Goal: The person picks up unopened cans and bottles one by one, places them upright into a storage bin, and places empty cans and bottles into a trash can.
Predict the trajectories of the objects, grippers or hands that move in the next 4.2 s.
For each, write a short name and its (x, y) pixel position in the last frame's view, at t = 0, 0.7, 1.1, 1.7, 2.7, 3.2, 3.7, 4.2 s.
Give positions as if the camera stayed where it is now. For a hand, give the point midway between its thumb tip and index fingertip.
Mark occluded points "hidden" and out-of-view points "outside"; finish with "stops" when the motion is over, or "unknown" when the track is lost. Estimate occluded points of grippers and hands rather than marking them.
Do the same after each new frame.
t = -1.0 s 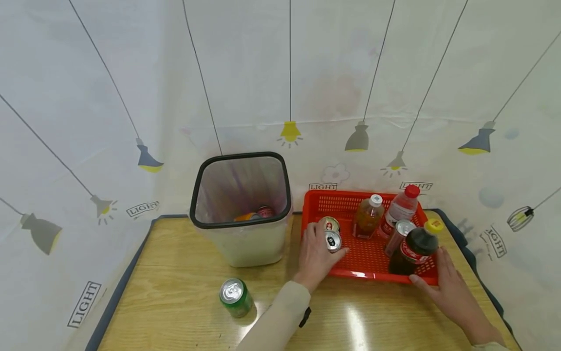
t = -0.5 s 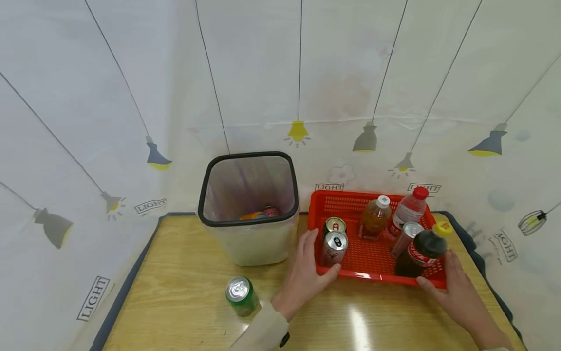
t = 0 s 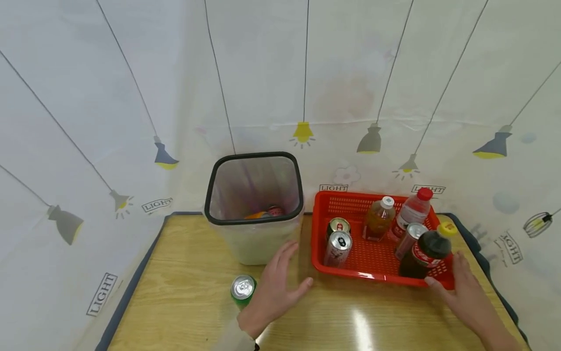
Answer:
green soda can: (245, 291) (245, 291) (245, 291) (245, 291) (255, 295) (313, 300) (360, 291) (379, 252)
left hand: (304, 257) (230, 264) (219, 269) (208, 276) (212, 281) (239, 280) (298, 283) (326, 275)
right hand: (434, 257) (429, 276) (350, 281) (261, 281) (250, 288) (305, 291) (353, 279) (374, 241)

